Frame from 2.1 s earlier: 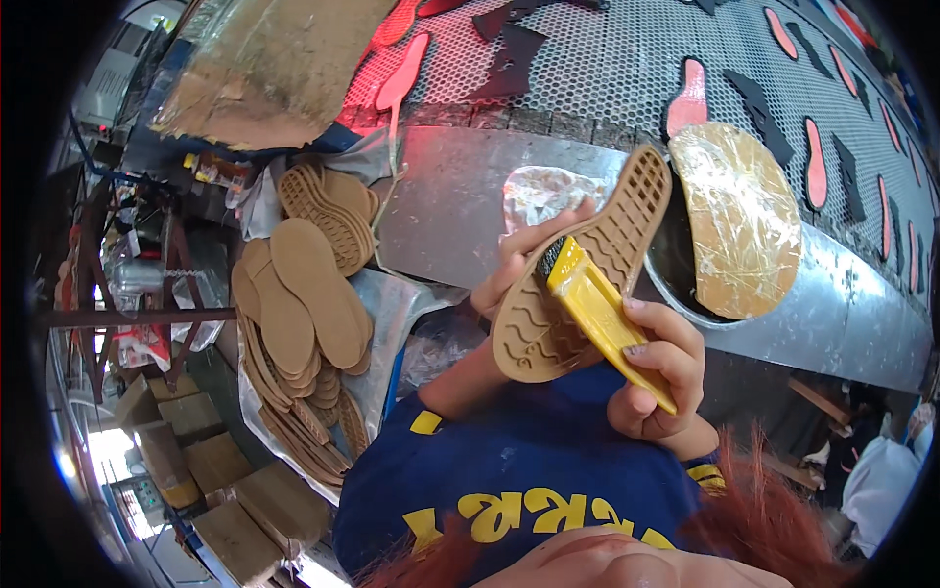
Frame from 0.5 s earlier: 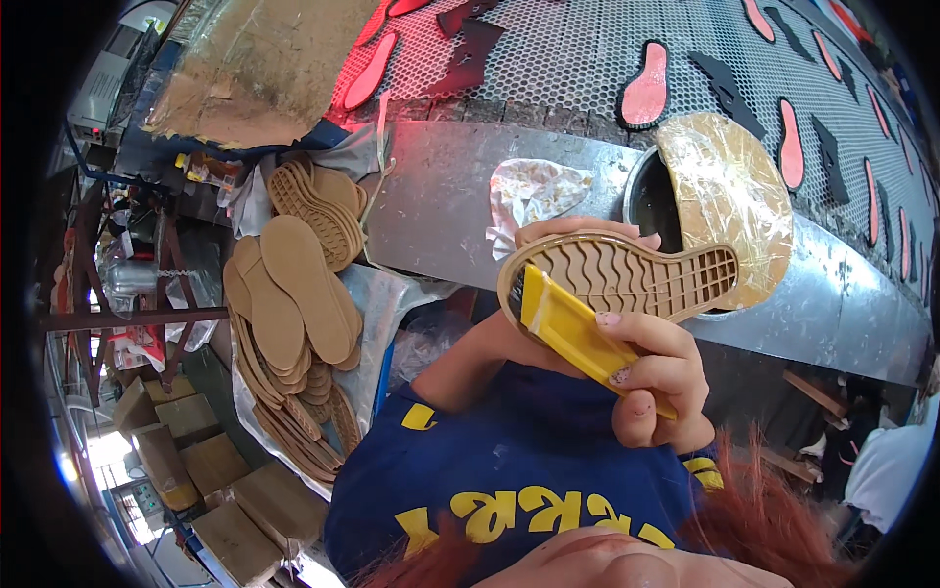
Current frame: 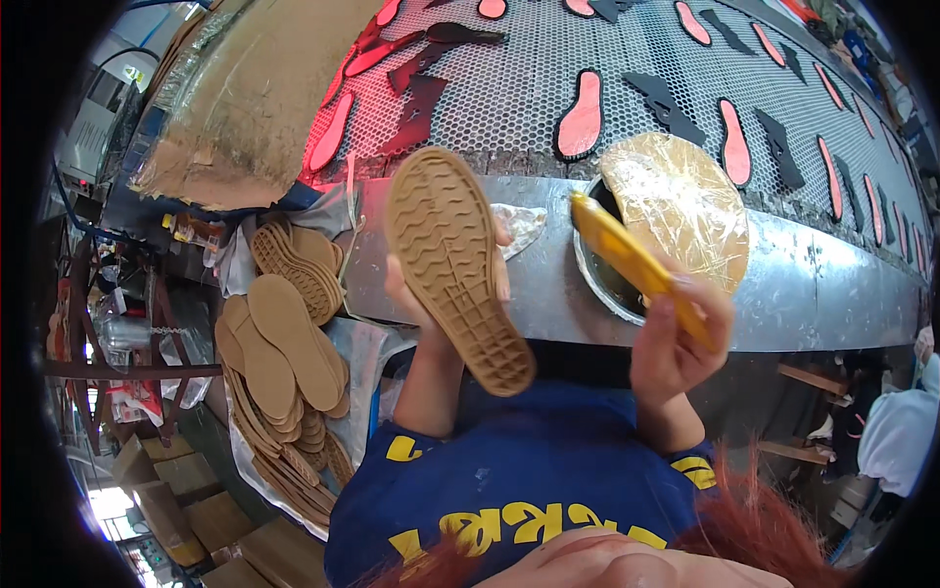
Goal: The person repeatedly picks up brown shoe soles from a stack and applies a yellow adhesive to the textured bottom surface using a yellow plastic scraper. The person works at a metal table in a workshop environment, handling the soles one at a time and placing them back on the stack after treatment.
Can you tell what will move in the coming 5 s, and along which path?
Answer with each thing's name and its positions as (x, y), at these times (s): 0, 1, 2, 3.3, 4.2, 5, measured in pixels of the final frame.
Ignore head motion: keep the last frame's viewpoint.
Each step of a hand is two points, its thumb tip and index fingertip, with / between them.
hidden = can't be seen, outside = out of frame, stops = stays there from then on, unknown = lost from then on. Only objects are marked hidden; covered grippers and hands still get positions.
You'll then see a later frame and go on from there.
yellow glue brush: (634, 265) (455, 371) (664, 256) (624, 262) (606, 248) (591, 241)
brown shoe sole: (458, 269) (464, 302) (499, 112) (465, 50) stops
brown shoe sole: (297, 341) (297, 341) (297, 341) (297, 308) (468, 262) (536, 280)
left hand: (384, 256)/(465, 187) (430, 223)/(500, 217) (435, 81)/(476, 69) (333, 326)/(281, 305) (437, 269)/(486, 251) (501, 323)/(560, 298)
right hand: (647, 302)/(665, 282) (503, 384)/(481, 383) (688, 274)/(698, 255) (623, 259)/(618, 256) (629, 251)/(629, 240) (604, 307)/(609, 265)

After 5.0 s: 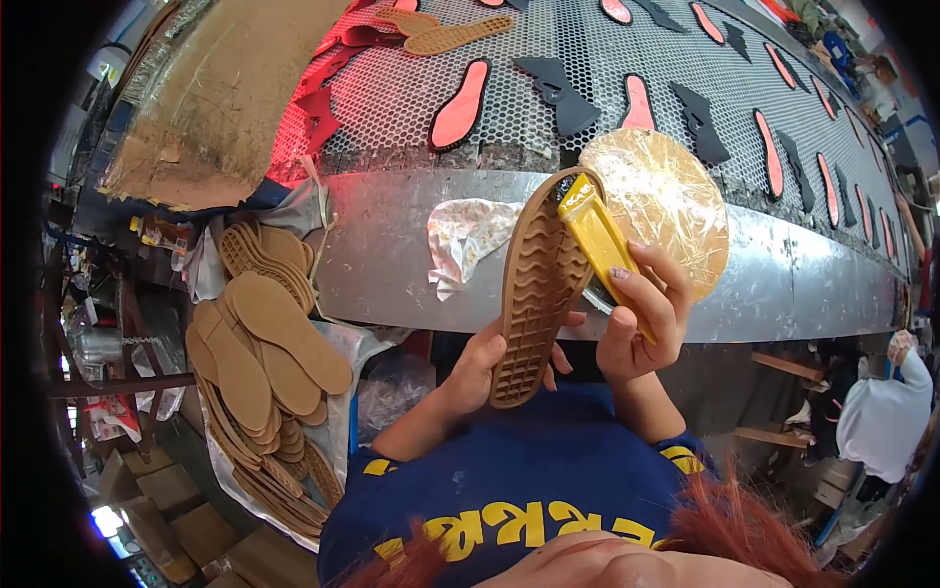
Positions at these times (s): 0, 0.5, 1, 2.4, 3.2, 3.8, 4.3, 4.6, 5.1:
yellow glue brush: (602, 247) (582, 300) (561, 357) (553, 354) (608, 234) (624, 260) (662, 247) (622, 274) (620, 282)
brown shoe sole: (540, 287) (552, 298) (538, 293) (516, 304) (453, 261) (444, 328) (477, 325) (511, 331) (517, 338)
left hand: (503, 333)/(558, 301) (498, 318)/(556, 301) (454, 265)/(541, 247) (452, 238)/(539, 238) (490, 307)/(442, 221) (460, 370)/(343, 257) (528, 366)/(492, 273) (530, 408)/(515, 296) (547, 428)/(531, 312)
right hand: (619, 317)/(618, 271) (609, 346)/(612, 316) (583, 390)/(587, 365) (604, 330)/(593, 331) (620, 248)/(615, 239) (655, 251)/(642, 243) (716, 270)/(696, 255) (655, 320)/(650, 293) (634, 329)/(643, 299)

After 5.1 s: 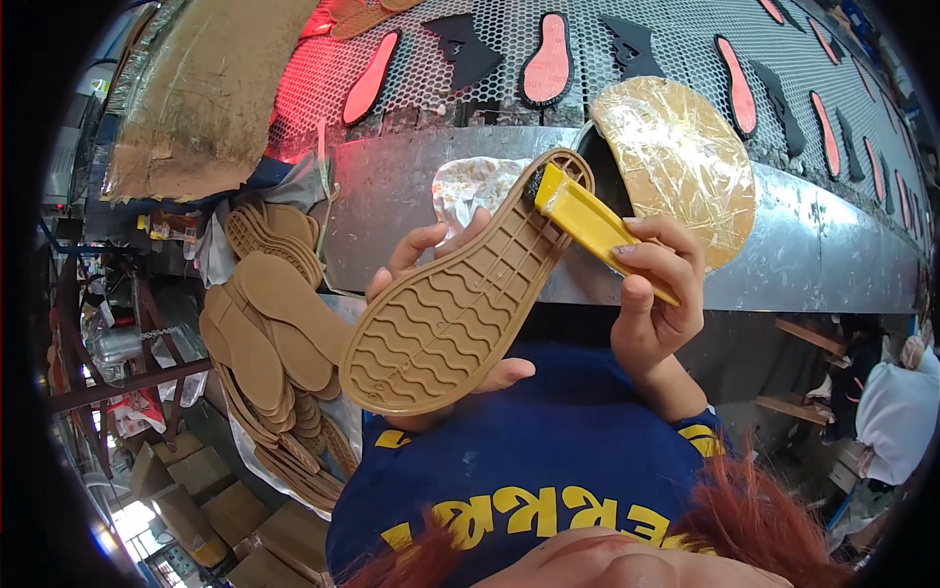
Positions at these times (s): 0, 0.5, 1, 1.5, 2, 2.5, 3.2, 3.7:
yellow glue brush: (595, 228) (551, 283) (489, 343) (496, 371) (504, 374) (626, 267) (535, 189) (450, 226)
brown shoe sole: (463, 287) (463, 288) (478, 286) (521, 295) (545, 291) (442, 243) (472, 269) (445, 252)
left hand: (526, 391)/(494, 263) (508, 342)/(503, 232) (506, 290)/(483, 226) (568, 351)/(520, 215) (531, 305)/(561, 218) (376, 238)/(458, 166) (420, 183)/(509, 176) (406, 168)/(480, 158)
right hand: (613, 280)/(623, 247) (559, 365)/(580, 304) (497, 440)/(515, 377) (501, 483)/(515, 426) (528, 487)/(553, 422) (635, 303)/(667, 300) (555, 201)/(547, 183) (491, 241)/(468, 231)

